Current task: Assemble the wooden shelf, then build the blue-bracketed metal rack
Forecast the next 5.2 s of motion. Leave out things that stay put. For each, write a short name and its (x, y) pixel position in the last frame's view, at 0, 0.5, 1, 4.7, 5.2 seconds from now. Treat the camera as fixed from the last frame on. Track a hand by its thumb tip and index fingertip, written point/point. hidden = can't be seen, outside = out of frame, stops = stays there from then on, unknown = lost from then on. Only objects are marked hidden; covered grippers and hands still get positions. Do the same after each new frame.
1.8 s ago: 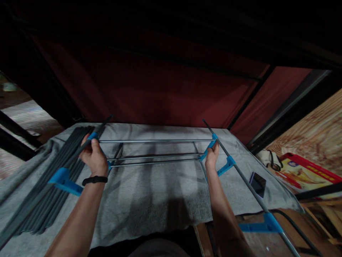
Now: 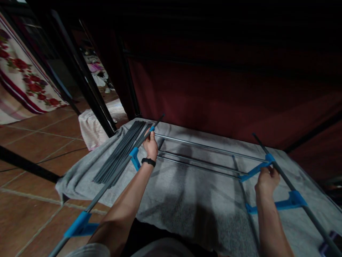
left hand: (152, 132)/(152, 129) (152, 133)/(152, 129) (152, 134)/(153, 131) (155, 158)/(152, 154) (154, 157)/(151, 154)

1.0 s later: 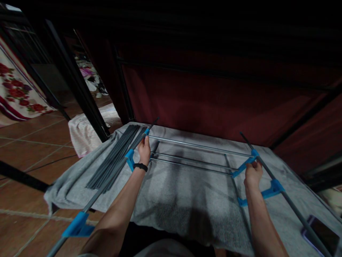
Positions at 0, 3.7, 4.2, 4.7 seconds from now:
left hand: (147, 137)/(148, 134) (150, 160)/(148, 156) (149, 160)/(146, 157) (148, 164)/(142, 157)

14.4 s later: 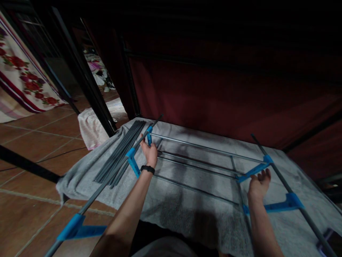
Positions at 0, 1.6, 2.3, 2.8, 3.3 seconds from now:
metal rack with blue brackets: (199, 160) (191, 157) stops
gray metal rod: (192, 189) (192, 189) (192, 189) (189, 183) (186, 177)
left hand: (153, 145)/(144, 134) (155, 155)/(154, 150) (158, 159)/(157, 153) (187, 184)/(192, 182) (188, 184)/(194, 183)

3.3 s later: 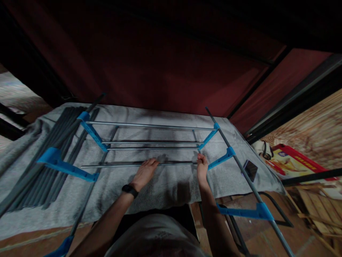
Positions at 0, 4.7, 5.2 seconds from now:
gray metal rod: (144, 163) (153, 169) (152, 168)

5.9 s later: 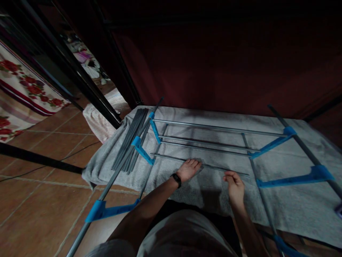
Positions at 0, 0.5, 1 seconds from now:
gray metal rod: (200, 163) (190, 156) (189, 153)
left hand: (196, 168)/(201, 164) (189, 163)/(197, 159) (195, 158)/(203, 152)
right hand: (227, 174)/(225, 174) (228, 176)/(226, 176) (248, 163)/(247, 160)

